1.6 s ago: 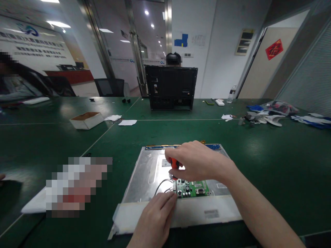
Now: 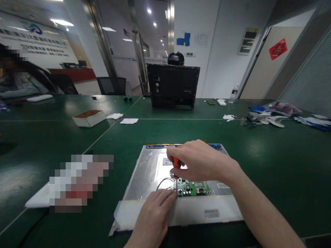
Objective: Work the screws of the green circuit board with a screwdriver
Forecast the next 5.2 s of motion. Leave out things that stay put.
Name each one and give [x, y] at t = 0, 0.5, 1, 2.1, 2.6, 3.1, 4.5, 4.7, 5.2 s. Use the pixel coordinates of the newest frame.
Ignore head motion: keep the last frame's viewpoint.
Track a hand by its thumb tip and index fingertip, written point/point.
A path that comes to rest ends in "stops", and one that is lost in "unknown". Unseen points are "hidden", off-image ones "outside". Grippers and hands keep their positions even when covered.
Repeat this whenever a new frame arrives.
orange and black screwdriver: [176, 168] [176, 168] [175, 169] [176, 173] [177, 177] [176, 176] [175, 178] [176, 180] [177, 179]
left hand: [161, 210]/[179, 195] [162, 210]/[179, 196] [165, 208]/[180, 197] [171, 199]/[178, 195] [171, 196]/[178, 198] [171, 195]/[178, 195] [170, 195]/[176, 196] stops
right hand: [175, 171]/[174, 164] [174, 171]/[174, 164] [174, 172]/[173, 166] [176, 177]/[174, 172] [181, 182]/[176, 177] [178, 180]/[175, 175] [175, 179]/[175, 176] [177, 184]/[173, 178] [176, 183]/[174, 176]

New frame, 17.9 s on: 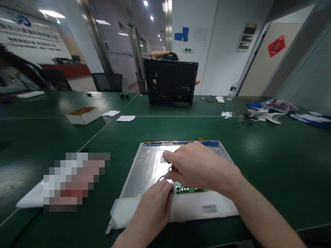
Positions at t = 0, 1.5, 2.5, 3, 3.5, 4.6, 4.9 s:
right hand: [169, 174]/[171, 166] [174, 180]/[169, 169] [171, 173]/[167, 167] [174, 177]/[168, 169] [175, 180]/[170, 172] [173, 179]/[168, 168] [173, 173]/[168, 168]

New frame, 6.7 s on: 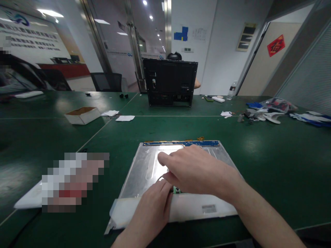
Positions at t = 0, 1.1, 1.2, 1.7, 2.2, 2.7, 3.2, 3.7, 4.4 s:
right hand: [167, 175]/[165, 168] [170, 178]/[168, 170] [165, 179]/[169, 170] [172, 181]/[166, 173] [172, 178]/[168, 171] [171, 175]/[168, 173] [162, 180]/[171, 172] [167, 181]/[169, 172] [164, 180]/[172, 174]

